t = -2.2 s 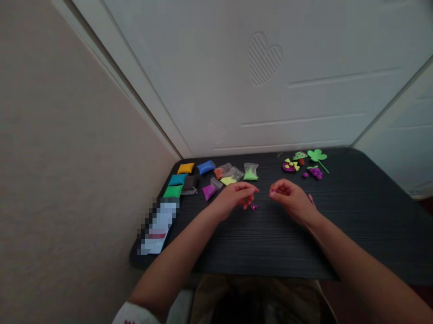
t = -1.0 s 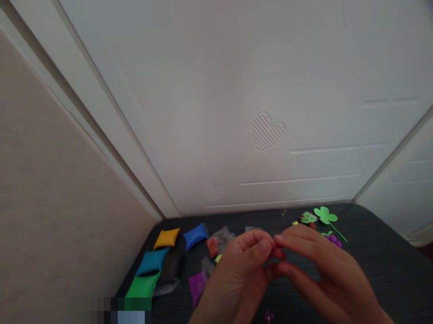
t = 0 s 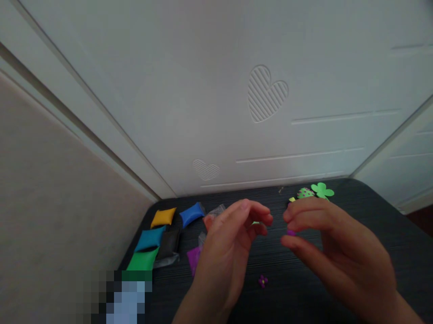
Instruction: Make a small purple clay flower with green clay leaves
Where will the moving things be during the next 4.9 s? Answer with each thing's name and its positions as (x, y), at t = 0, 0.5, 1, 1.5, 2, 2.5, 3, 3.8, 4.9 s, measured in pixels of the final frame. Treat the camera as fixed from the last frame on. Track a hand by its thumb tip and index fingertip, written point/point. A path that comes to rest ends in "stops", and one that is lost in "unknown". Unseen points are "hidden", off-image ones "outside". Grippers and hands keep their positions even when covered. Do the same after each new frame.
small purple clay petal ball: (292, 232) (294, 226) (302, 234) (304, 229) (306, 223) (296, 243) hidden hidden (277, 291)
left hand: (248, 204)/(266, 212) (242, 204)/(258, 210) (240, 205)/(256, 211) (239, 204)/(256, 210) (262, 215)/(276, 219) (289, 235)/(305, 248) (289, 240)/(298, 234) (286, 231)/(293, 235) (263, 281)/(267, 263)
right hand: (288, 237)/(288, 233) (290, 236)/(292, 233) (294, 243)/(289, 230) (305, 235)/(296, 222) (302, 234)/(294, 213) (291, 247)/(291, 235) (288, 243)/(284, 233) (290, 244)/(280, 229) (283, 299)/(277, 291)

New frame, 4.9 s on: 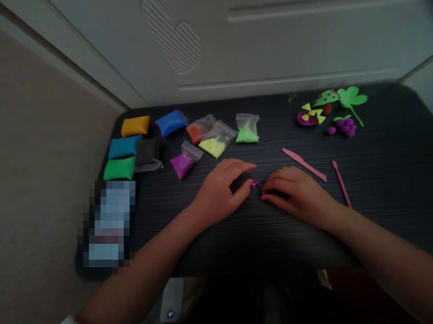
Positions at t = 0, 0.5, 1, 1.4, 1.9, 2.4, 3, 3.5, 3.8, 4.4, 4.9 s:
small purple clay petal ball: (263, 193) (262, 191) (261, 191) (260, 191) (259, 192) hidden hidden (267, 187) (267, 187) (267, 188) (265, 182)
left hand: (250, 183)/(257, 169) (245, 190)/(258, 171) (250, 191)/(261, 174) (251, 190)/(259, 179) (251, 191)/(258, 183) (251, 190)/(257, 182) (249, 188)/(257, 181) (248, 187)/(256, 181) (248, 188)/(254, 181) stops
right hand: (268, 198)/(263, 193) (272, 199)/(265, 188) (270, 197)/(264, 189) (268, 197)/(264, 190) (266, 199)/(265, 191) (277, 198)/(267, 186) (278, 206)/(267, 192) (279, 199)/(269, 184) (280, 193)/(272, 182) (274, 194)/(266, 185) (275, 191)/(268, 180)

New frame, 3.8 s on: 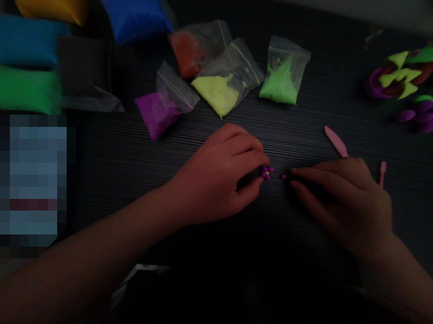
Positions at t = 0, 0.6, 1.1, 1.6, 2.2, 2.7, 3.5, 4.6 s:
small purple clay petal ball: (283, 177) (282, 178) (284, 170) (283, 172) (273, 176) (274, 175) (273, 175) hidden
right hand: (299, 188)/(296, 173) (291, 188)/(284, 175) (293, 185)/(290, 169) (290, 182)/(288, 173) (282, 185)/(279, 176) (284, 186)/(280, 176) (282, 185)/(280, 174) (280, 187)/(275, 171)

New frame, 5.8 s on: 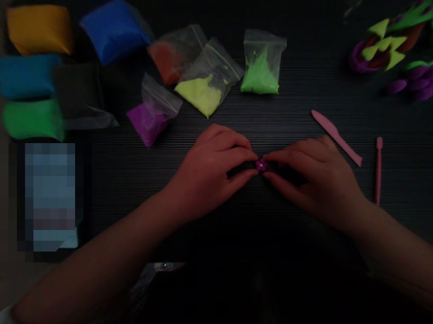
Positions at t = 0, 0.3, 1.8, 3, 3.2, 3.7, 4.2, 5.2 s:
purple clay flower with yellow center: (261, 166) (261, 165) (263, 164) (263, 166) (263, 166) (263, 165) (263, 165) (275, 166)
left hand: (254, 170)/(258, 160) (255, 171)/(258, 162) (254, 170)/(258, 162) (254, 170)/(260, 163) (253, 170)/(261, 160) (250, 168)/(263, 158) (255, 169)/(261, 161) (265, 172)/(270, 160)
right hand: (271, 175)/(266, 160) (272, 175)/(266, 159) (278, 171)/(271, 164) (272, 176)/(270, 164) (272, 176)/(271, 164) (272, 176)/(270, 163) (273, 177)/(267, 163) (281, 182)/(275, 170)

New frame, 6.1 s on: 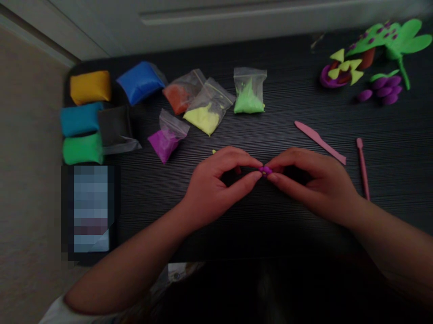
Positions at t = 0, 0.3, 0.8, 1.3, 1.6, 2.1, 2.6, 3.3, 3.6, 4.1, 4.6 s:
purple clay flower with yellow center: (265, 170) (267, 171) (266, 177) (267, 176) (268, 173) (264, 167) (264, 169) (265, 162) (268, 155) stops
left hand: (258, 176)/(264, 168) (257, 172)/(263, 168) (262, 174)/(262, 178) (260, 172)/(261, 175) (264, 187)/(265, 168) (260, 180)/(260, 165) (260, 176)/(263, 159) (253, 172)/(256, 156) (227, 155)/(231, 142) (214, 157)/(220, 151) (223, 156)/(225, 147)
right hand: (273, 183)/(265, 174) (275, 180)/(266, 172) (275, 185)/(265, 178) (275, 185)/(265, 177) (276, 182)/(267, 174) (276, 182)/(265, 165) (276, 180)/(263, 167) (275, 172)/(268, 161) (277, 164)/(272, 153) (279, 166)/(273, 151) (263, 166)/(252, 153)

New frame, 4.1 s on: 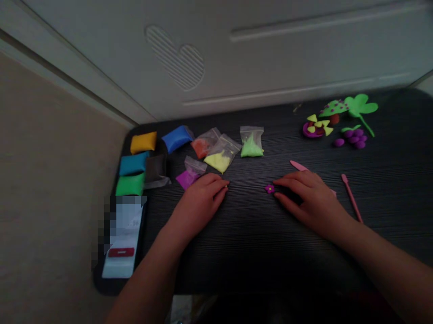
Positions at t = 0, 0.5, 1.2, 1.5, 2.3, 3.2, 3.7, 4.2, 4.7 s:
zip bag of pale yellow clay: (223, 154) (223, 154) hidden hidden (228, 147) (239, 168) (227, 167) (237, 174) (229, 169)
left hand: (227, 190)/(231, 185) (235, 191)/(236, 184) (227, 159)/(226, 125) (241, 141)/(238, 102) (240, 152)/(221, 146) (254, 178)/(239, 150) (249, 172)/(229, 149) (233, 159)/(237, 158) (222, 155)/(226, 158)
right hand: (280, 197)/(274, 185) (265, 199)/(256, 188) (229, 150)/(229, 157) (256, 125)/(253, 131) (337, 60)/(327, 52) (250, 156)/(247, 159) (245, 166)/(245, 161) (244, 161)/(241, 162) (240, 156)/(242, 161)

